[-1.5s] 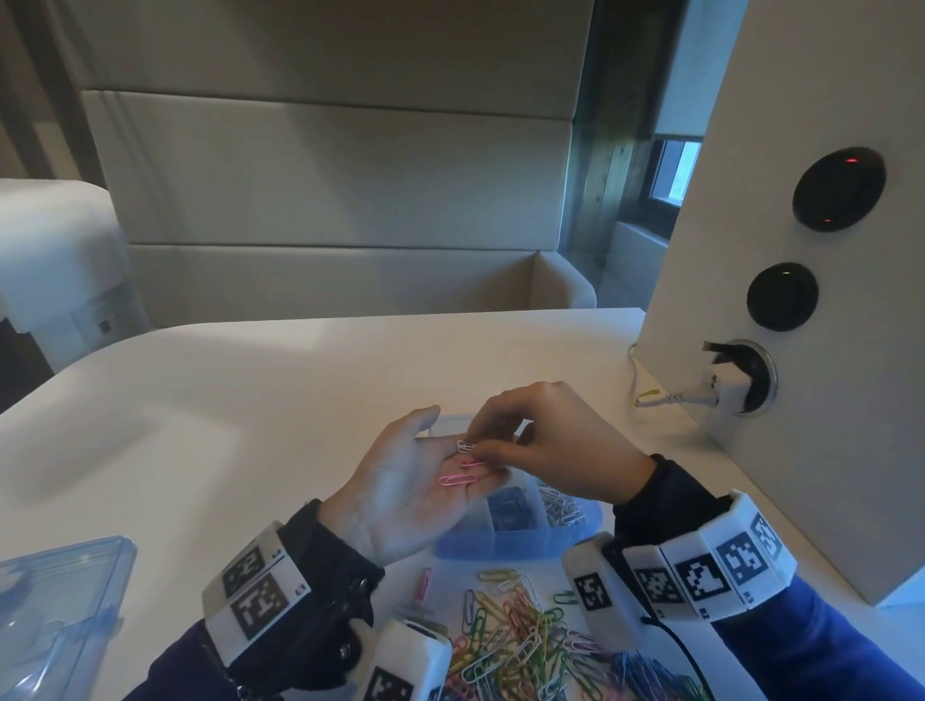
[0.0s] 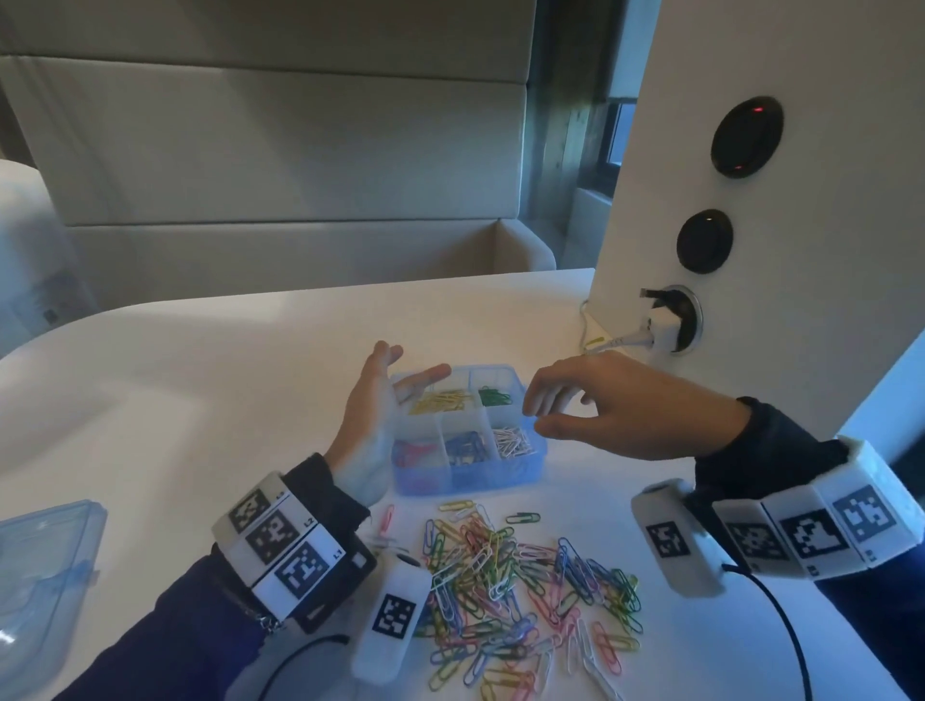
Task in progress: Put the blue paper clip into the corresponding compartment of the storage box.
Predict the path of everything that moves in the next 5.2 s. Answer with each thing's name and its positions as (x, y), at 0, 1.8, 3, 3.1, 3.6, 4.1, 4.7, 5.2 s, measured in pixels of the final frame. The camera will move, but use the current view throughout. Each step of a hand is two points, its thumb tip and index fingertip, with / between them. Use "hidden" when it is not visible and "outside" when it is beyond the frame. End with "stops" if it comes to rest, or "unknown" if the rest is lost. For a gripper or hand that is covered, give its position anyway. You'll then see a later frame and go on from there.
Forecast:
handful of mixed-color paper clips: hidden (495, 553) (450, 455) (443, 450) (439, 439) (446, 446) (437, 435) (450, 431)
white paper clip: hidden hidden (430, 471) (422, 464) (419, 450) (422, 457) (411, 447) (424, 451)
left hand: (387, 340)/(409, 343) (475, 588)/(496, 533) (478, 420)/(513, 415) (468, 415)/(507, 416) (463, 403)/(488, 402) (443, 388)/(502, 410) (405, 378)/(469, 404) (395, 373)/(461, 393)
right hand: (531, 418)/(524, 413) (505, 559)/(505, 532) (469, 411)/(455, 407) (467, 404)/(457, 400) (463, 414)/(455, 405) (470, 410)/(459, 388) (491, 388)/(486, 390) (428, 444)/(422, 439)

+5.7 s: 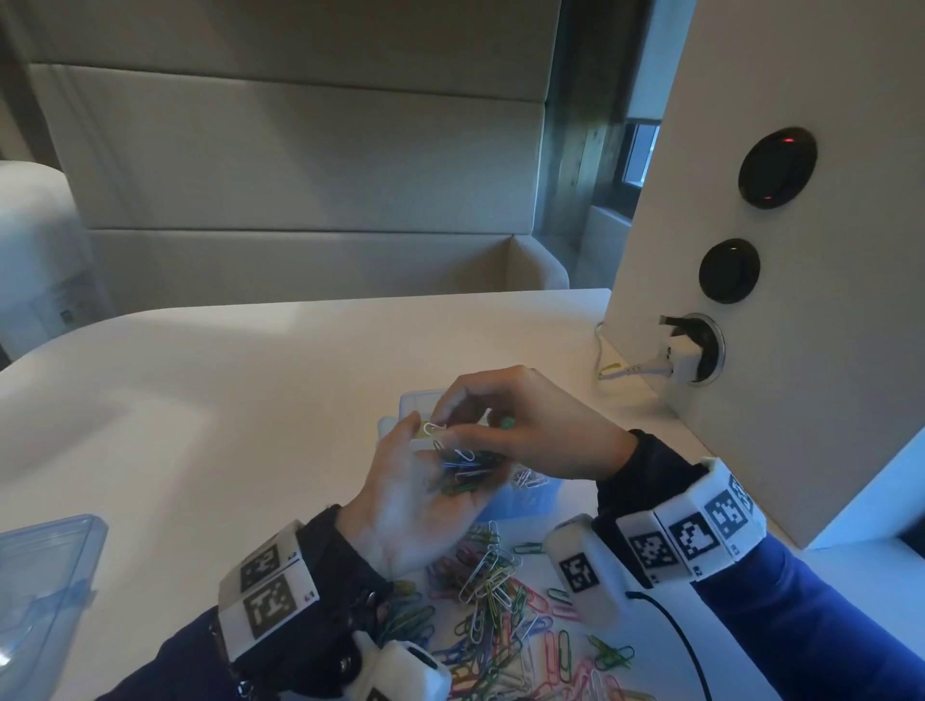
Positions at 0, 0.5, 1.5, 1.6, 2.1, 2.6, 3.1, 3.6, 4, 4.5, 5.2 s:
handful of mixed-color paper clips: (465, 471) (454, 467) (453, 466) (460, 472) (456, 474) (442, 421) (444, 414) (435, 405) (430, 406) (412, 386) (409, 387)
pink paper clip: hidden hidden (489, 430) (494, 427) (494, 420) (493, 406) (494, 405) (496, 398) (491, 401) (478, 385) (480, 381)
white paper clip: hidden hidden (499, 414) (501, 412) (508, 407) (509, 397) (509, 395) (503, 380) (501, 385) (495, 381) (498, 366)
left hand: (435, 404)/(508, 426) (409, 402)/(492, 440) (450, 406)/(506, 428) (481, 412)/(522, 432) (483, 418)/(495, 438) (476, 405)/(472, 434) (475, 403)/(464, 430) (480, 392)/(505, 406) (490, 405)/(489, 424) (467, 385)/(471, 411) (484, 385)/(476, 406)
right hand: (443, 432)/(440, 426) (507, 419)/(515, 422) (507, 399)/(510, 401) (508, 397)/(511, 399) (519, 392)/(522, 398) (524, 382)/(506, 385) (518, 387)/(510, 385) (514, 375)/(506, 374) (506, 373)/(500, 376) (508, 381)/(504, 377) (508, 366)/(508, 364)

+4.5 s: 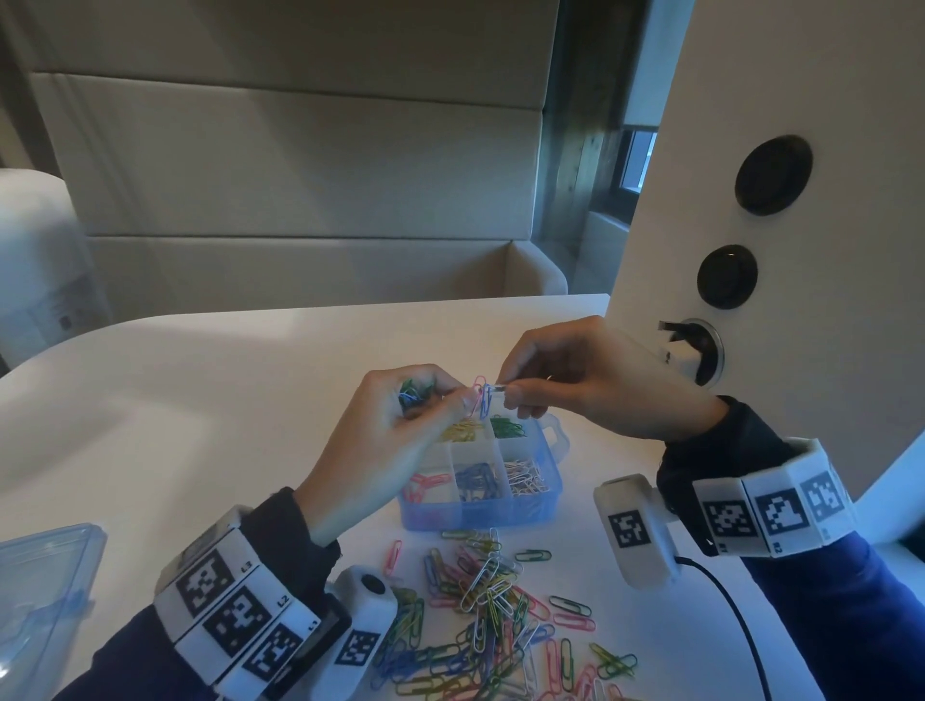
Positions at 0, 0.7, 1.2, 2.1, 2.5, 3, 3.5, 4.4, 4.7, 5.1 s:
handful of mixed-color paper clips: (413, 393) (411, 394) (399, 382) (410, 391) (412, 392) (408, 392) (398, 387) (396, 393) (389, 387) (380, 384)
pink paper clip: (478, 392) (481, 388) (471, 368) (475, 395) (479, 399) (484, 391) (478, 382) (477, 389) (476, 377) (463, 361)
white paper clip: (496, 387) (498, 373) (485, 381) (496, 367) (485, 380) (490, 395) (495, 410) hidden hidden (463, 382)
left hand: (468, 392)/(472, 418) (485, 392)/(477, 413) (459, 386)/(460, 405) (458, 406)/(452, 431) (475, 412)/(463, 436) (480, 408)/(452, 433) (465, 396)/(462, 420) (447, 401)/(460, 431) (472, 394)/(464, 418) (448, 379)/(457, 410)
right hand: (508, 388)/(504, 384) (509, 373)/(509, 371) (494, 384)/(494, 377) (508, 364)/(509, 363) (494, 390)/(488, 391) (476, 414)/(488, 420) (478, 411)/(469, 415) (453, 413)/(459, 397) (466, 397)/(469, 378) (472, 385)/(457, 378)

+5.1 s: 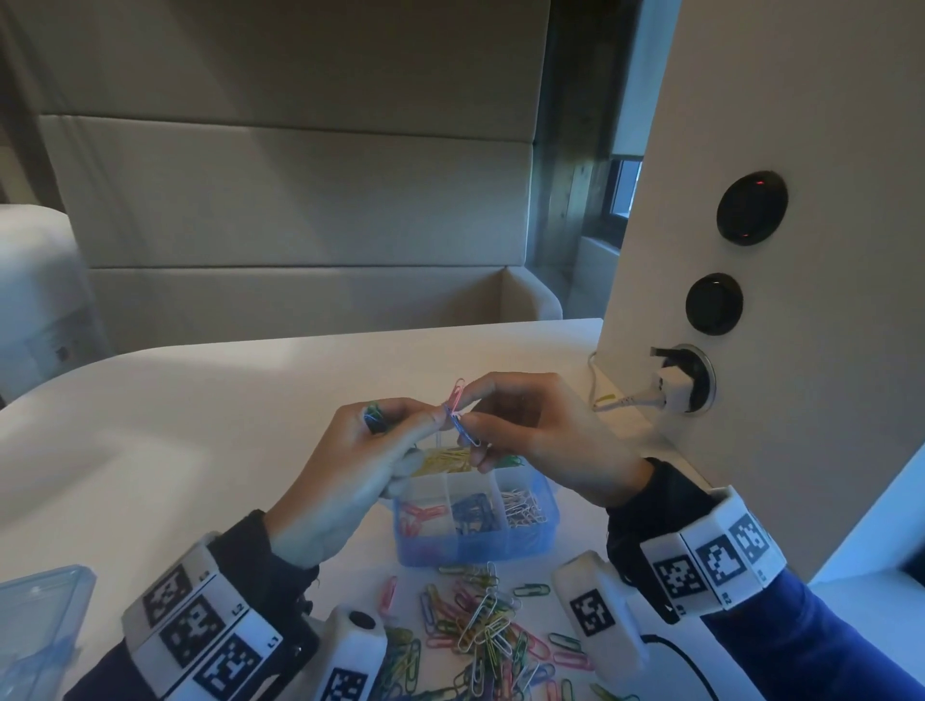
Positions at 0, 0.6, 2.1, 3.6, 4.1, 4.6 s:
handful of mixed-color paper clips: (374, 418) (386, 431) (347, 410) hidden (377, 419) (372, 418)
pink paper clip: (455, 395) (481, 414) (419, 517) hidden hidden hidden
blue paper clip: (464, 429) (446, 436) (420, 422) hidden (461, 433) (456, 412)
white paper clip: (457, 415) hidden (433, 430) (466, 394) (470, 418) (463, 406)
left hand: (441, 412)/(451, 443) (447, 416)/(465, 459) (418, 413)/(435, 441) unknown
right hand: (465, 418)/(451, 410) (467, 430)/(465, 437) (443, 469)/(428, 429) (479, 390)/(463, 389) (479, 413)/(463, 415) (470, 401)/(465, 401)

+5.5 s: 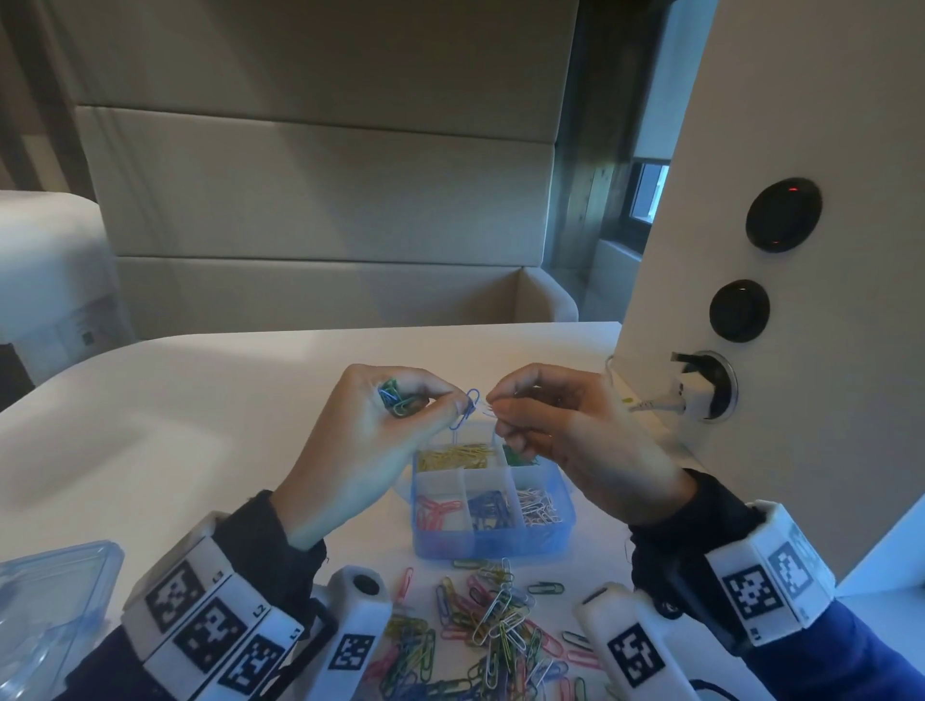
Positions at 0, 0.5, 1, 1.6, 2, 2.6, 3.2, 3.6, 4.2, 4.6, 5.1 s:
handful of mixed-color paper clips: (397, 397) (393, 403) (389, 409) (447, 431) (468, 454) (464, 466) (466, 464) (467, 464) (478, 480) (480, 482) (449, 468)
blue paper clip: (465, 409) (465, 416) (464, 422) (495, 511) hidden hidden hidden hidden hidden hidden hidden
white paper clip: (486, 413) (491, 435) (535, 504) hidden hidden hidden hidden hidden hidden hidden hidden
green paper clip: hidden hidden hidden hidden hidden hidden (452, 445) (455, 443) (460, 445) (487, 422) (527, 413)
right hand: (494, 407)/(493, 403) (497, 430)/(486, 425) (532, 468)/(522, 473) (537, 439)/(534, 447) (500, 439)/(497, 436) (531, 398)/(525, 402) (486, 452)/(470, 437) (481, 447)/(467, 445) (465, 451)/(472, 451) (486, 415)/(493, 426) (530, 401)/(530, 402)

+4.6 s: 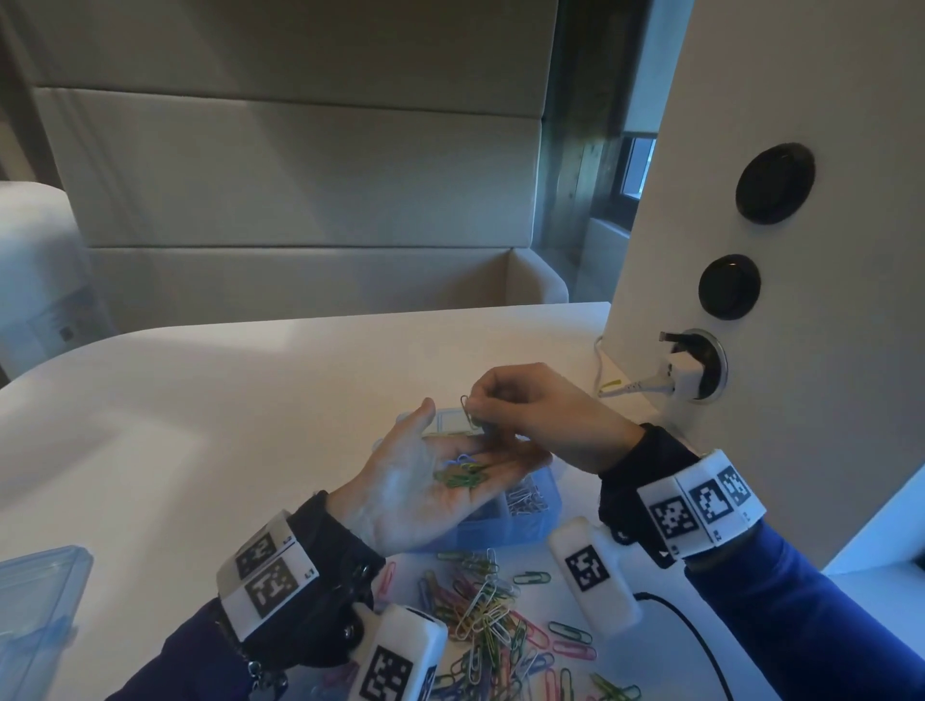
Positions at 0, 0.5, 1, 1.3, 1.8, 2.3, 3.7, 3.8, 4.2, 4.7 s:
handful of mixed-color paper clips: (461, 473) (430, 459) (430, 448) (446, 456) (454, 476) (451, 474) (422, 450) (420, 449) (408, 446) (421, 449)
green paper clip: (467, 411) (512, 399) (505, 442) hidden hidden hidden hidden hidden hidden hidden
blue paper clip: hidden (429, 449) (427, 436) (443, 443) (456, 422) (469, 402) hidden hidden hidden hidden
left hand: (443, 395)/(522, 456) (421, 398)/(483, 436) (397, 381)/(481, 424) (412, 382)/(503, 426) (432, 401)/(508, 439) (433, 406)/(502, 441) (397, 382)/(475, 400) (393, 387)/(463, 399) (364, 388)/(430, 392) (371, 370)/(440, 383)
right hand: (466, 403)/(474, 415) (514, 387)/(514, 387) (478, 400)/(472, 393) (456, 433)/(450, 429) (449, 452)/(452, 447) (461, 415)/(469, 417) (435, 415)/(436, 415) (449, 396)/(449, 401) (472, 400)/(466, 402) (427, 456)/(415, 442)

